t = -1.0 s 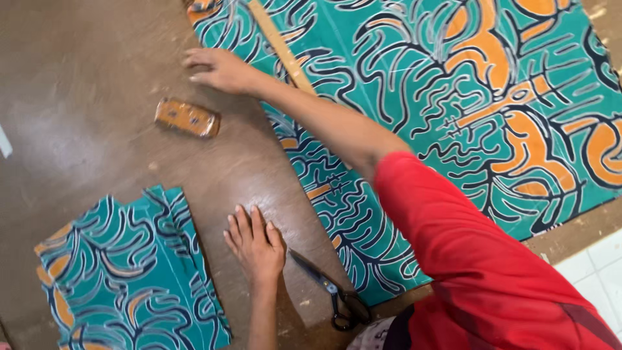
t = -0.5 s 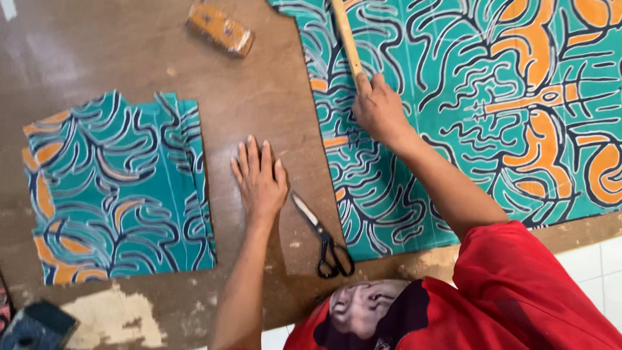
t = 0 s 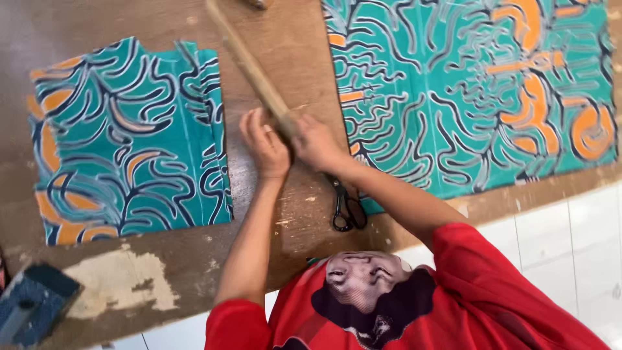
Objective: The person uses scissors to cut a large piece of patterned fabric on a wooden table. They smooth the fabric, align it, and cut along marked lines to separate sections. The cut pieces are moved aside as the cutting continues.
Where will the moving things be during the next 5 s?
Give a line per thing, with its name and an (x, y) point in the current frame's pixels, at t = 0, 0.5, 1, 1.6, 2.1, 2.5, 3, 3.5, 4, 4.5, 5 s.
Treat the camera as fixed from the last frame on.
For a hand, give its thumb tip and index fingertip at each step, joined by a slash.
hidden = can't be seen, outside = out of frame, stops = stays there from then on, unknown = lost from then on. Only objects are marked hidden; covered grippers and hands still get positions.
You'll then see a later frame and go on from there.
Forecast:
wooden ruler: (252, 70) (241, 118) stops
black tailor's scissors: (342, 194) (336, 183) (340, 193) (440, 248) (489, 236) (481, 230) (470, 247) (453, 250) (451, 236) (435, 248) (415, 244)
large teal and orange patterned fabric: (468, 78) (468, 78) (468, 78) (468, 78) (468, 78) (468, 78) (468, 78) (422, 149) (419, 150) (409, 157) (399, 159)
left hand: (266, 126)/(256, 109) (186, 141)/(159, 125) (324, 185)/(326, 175) (418, 214)/(420, 204) (414, 211)/(414, 208) (409, 211)/(409, 208) (407, 209)/(408, 207) (408, 208)/(407, 207) (407, 200)/(404, 200) (415, 204)/(416, 202) (410, 206)/(418, 202)
right hand: (295, 138)/(290, 114) (307, 209)/(304, 187) (351, 230)/(353, 213) (469, 270)/(464, 265) (512, 260)/(507, 258) (503, 258)/(494, 255) (485, 272)/(480, 267) (473, 274)/(466, 270) (480, 260)/(465, 259) (459, 276)/(444, 270) (425, 266)/(422, 265)

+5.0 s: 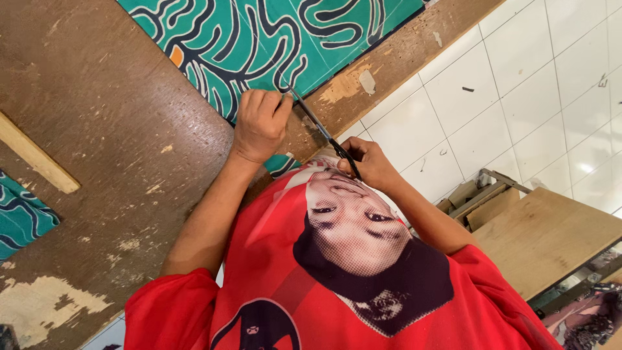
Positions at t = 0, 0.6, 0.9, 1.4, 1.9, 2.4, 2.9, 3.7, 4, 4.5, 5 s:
black tailor's scissors: (330, 140) (320, 133) (314, 125) (302, 107) (287, 80) (273, 64) (246, 24) outside outside outside outside
large teal and orange patterned fabric: (267, 39) (270, 44) (268, 45) (269, 36) (284, 11) outside outside stops
left hand: (285, 105)/(290, 96) (284, 106)/(288, 96) (283, 103)/(287, 95) (283, 107)/(288, 96) (280, 109)/(283, 95) (282, 119)/(289, 98) (284, 118)/(289, 104) (281, 109)/(281, 98) (283, 107)/(280, 100) (286, 112)/(282, 109) (288, 112)/(283, 111)
right hand: (338, 165)/(343, 160) (328, 159)/(334, 157) (322, 150)/(327, 150) (309, 134)/(318, 135) (295, 109)/(305, 115) (282, 90)/(295, 99) (254, 48)/(271, 62) outside outside outside outside

